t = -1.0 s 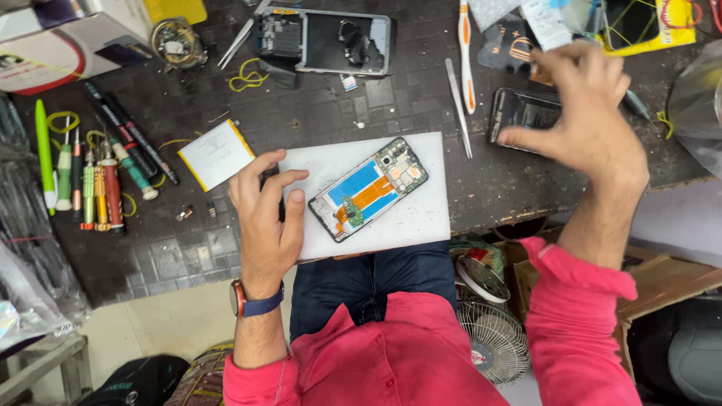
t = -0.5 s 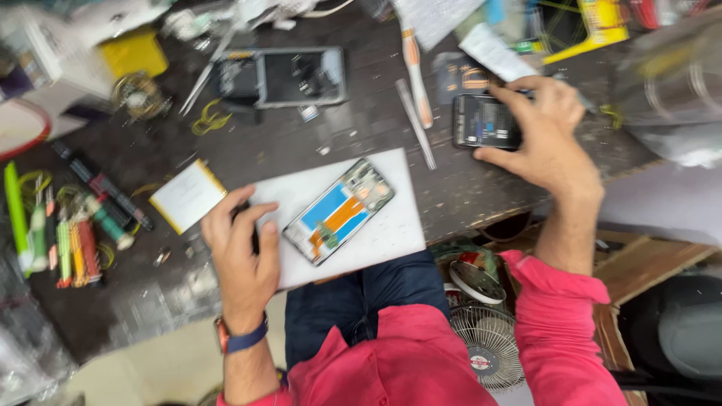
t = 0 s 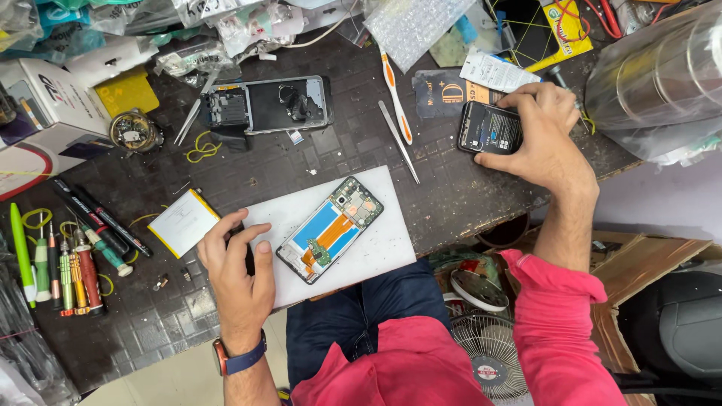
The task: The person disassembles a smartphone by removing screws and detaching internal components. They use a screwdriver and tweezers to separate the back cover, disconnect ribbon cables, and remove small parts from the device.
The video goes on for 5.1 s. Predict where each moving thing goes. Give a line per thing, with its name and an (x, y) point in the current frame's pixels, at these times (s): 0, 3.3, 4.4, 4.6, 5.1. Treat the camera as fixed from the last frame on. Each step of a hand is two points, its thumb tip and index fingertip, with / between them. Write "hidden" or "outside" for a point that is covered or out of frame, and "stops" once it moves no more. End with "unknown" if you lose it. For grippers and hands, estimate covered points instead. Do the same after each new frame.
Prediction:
bubble wrap pouch: (415, 23) (457, 7) (401, 34) stops
left hand: (265, 242)/(266, 230) (264, 241)/(265, 231) (262, 239)/(262, 229) (262, 239)/(261, 228) (253, 244)/(250, 231)
right hand: (482, 164)/(502, 107) (468, 65)/(490, 5) (449, 75)/(442, 48) (422, 75)/(429, 58) (278, 126)/(252, 66)

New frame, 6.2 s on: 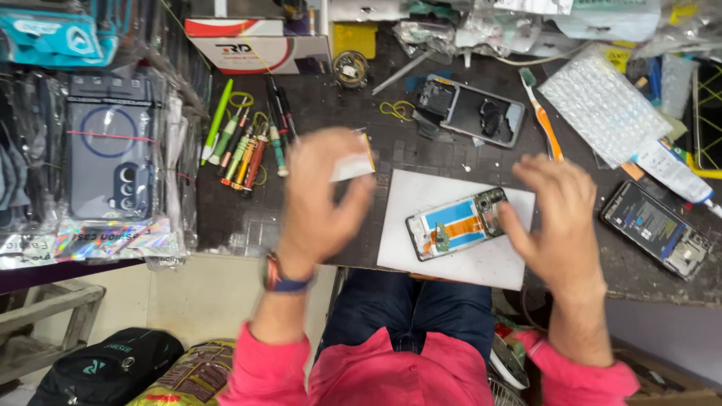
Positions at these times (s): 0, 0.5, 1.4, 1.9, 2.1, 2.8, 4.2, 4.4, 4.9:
left hand: (363, 177)/(359, 152) (274, 43)/outside (263, 42)/outside outside outside (292, 157)/(294, 132) (485, 45)/(484, 49) (564, 124)/(557, 121) (570, 138)/(576, 136)
right hand: (503, 204)/(521, 171) (480, 251)/(495, 229) (483, 254)/(492, 236) (485, 254)/(494, 236) (484, 252)/(493, 235) (489, 253)/(496, 237) (512, 154)/(531, 114) (535, 166)/(560, 136) (617, 148)/(679, 102)

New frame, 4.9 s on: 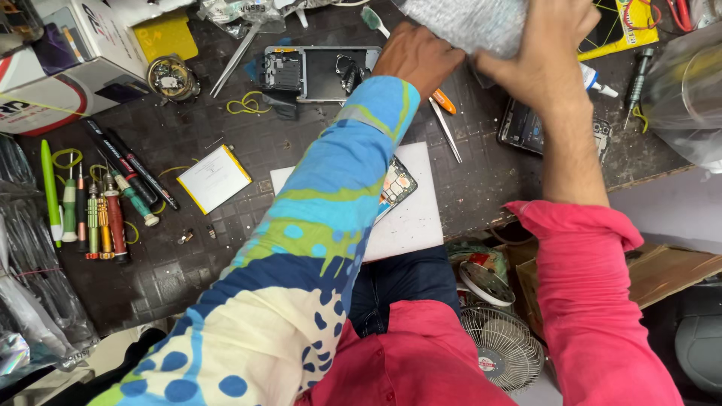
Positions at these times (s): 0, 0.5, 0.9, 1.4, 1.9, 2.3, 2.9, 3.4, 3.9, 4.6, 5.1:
black phone display panel: hidden hidden hidden hidden hidden hidden hidden (651, 27) (549, 116) (510, 200) (508, 210)
bubble wrap pouch: (468, 23) (407, 66) (371, 92) stops
black phone wrapped in yellow rubber bands: (605, 23) (605, 23) (605, 23) outside outside outside hidden hidden hidden hidden hidden
left hand: (447, 63)/(452, 58) (397, 44)/(398, 42) (266, 241)/(292, 231) (262, 238)/(290, 230) (261, 237)/(290, 230) (265, 236)/(292, 230) (270, 238)/(294, 232) (269, 234)/(290, 229) (313, 237)/(311, 228) (444, 284)/(433, 271) (432, 275)/(419, 262)
right hand: (489, 58)/outside (601, 15)/outside (502, 68)/(546, 18) (572, 15)/outside unknown

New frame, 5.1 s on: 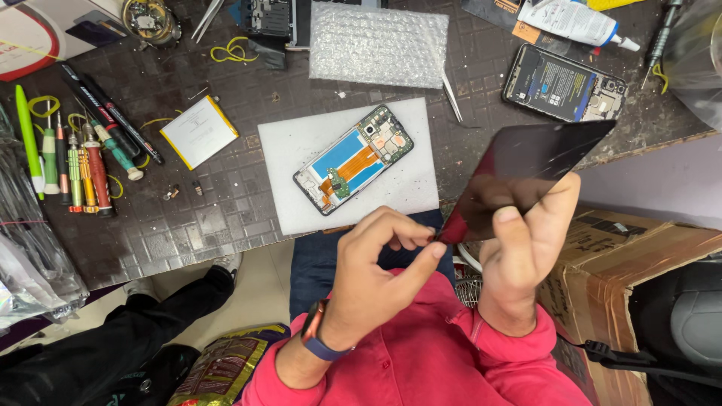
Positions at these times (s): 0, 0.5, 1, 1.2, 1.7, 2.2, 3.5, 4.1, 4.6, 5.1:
black phone display panel: (525, 178) (538, 173) (561, 143) (537, 138) (532, 148) (537, 152) (506, 162) (511, 158) (510, 168) (600, 173)
left hand: (437, 247)/(425, 233) (434, 234)/(431, 231) (418, 280)/(408, 279) (411, 309)/(398, 297) (371, 246)/(389, 260) (399, 289)/(388, 320) (419, 239)/(420, 240) (418, 237)/(414, 220) (429, 248)/(399, 270) (219, 239)/(194, 220)
right hand: (508, 211)/(524, 180) (526, 205)/(533, 159) (544, 175)/(544, 159) (529, 165)/(526, 157) (519, 175)/(516, 163) (527, 182)/(525, 168) (501, 190)/(496, 165) (505, 185)/(499, 174) (504, 197)/(501, 176) (613, 184)/(609, 163)

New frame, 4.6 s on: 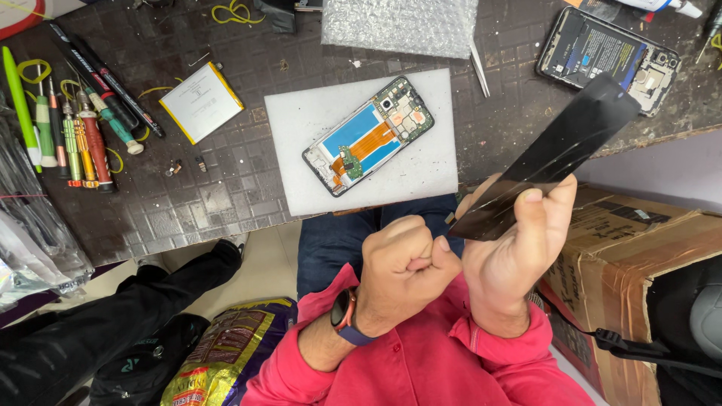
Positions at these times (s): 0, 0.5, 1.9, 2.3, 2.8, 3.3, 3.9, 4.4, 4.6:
opened phone chassis with blue strips and orange ribbon cable: (368, 135) (368, 135) (393, 119) (430, 122) (445, 137) (451, 144) (448, 137) (426, 114) (428, 112)
black phone display panel: (544, 158) (645, 169) (500, 156) (492, 142) (515, 142) (522, 151) (530, 163) (508, 142) (482, 130)
left hand: (445, 240)/(411, 262) (220, 221)/(193, 200) (406, 149)/(356, 91) (451, 163)/(384, 88) (465, 185)/(394, 115) (467, 195)/(400, 123) (461, 196)/(396, 117) (445, 159)/(384, 84) (437, 157)/(386, 76)
right hand: (534, 190)/(532, 167) (659, 182)/(656, 157) (472, 200)/(480, 160) (430, 200)/(428, 157) (465, 191)/(443, 137) (453, 186)/(437, 131) (434, 191)/(428, 127) (427, 200)/(416, 138) (430, 200)/(409, 179)

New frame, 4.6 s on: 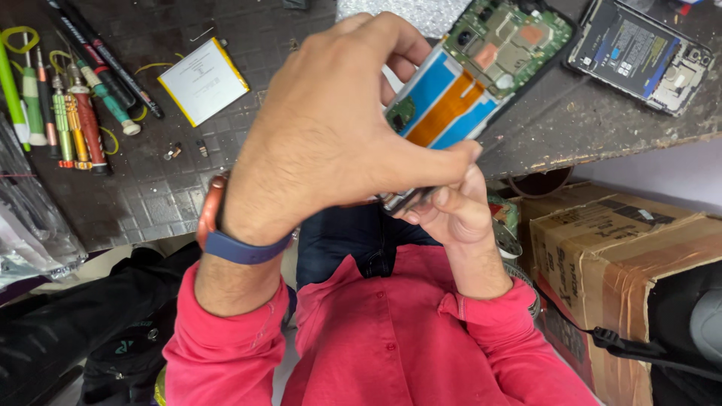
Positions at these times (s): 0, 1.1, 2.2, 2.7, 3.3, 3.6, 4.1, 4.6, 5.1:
opened phone chassis with blue strips and orange ribbon cable: (463, 99) (459, 109) (451, 112) (462, 111) (461, 120) (465, 119) (453, 113) (452, 106) (459, 110)
left hand: (465, 149)/(413, 57) (456, 169)/(416, 67) (445, 174)/(413, 78) (448, 174)/(430, 69) (448, 184)/(428, 81) (452, 178)/(423, 85) (443, 168)/(414, 81) (443, 167)/(422, 76) (449, 169)/(427, 71)
right hand: (443, 193)/(420, 171) (425, 201)/(418, 181) (423, 203)/(411, 171) (415, 200)/(405, 127) (418, 207)/(425, 110) (441, 210)/(406, 151) (486, 172)/(427, 120) (494, 182)/(435, 110) (486, 175)/(435, 111)

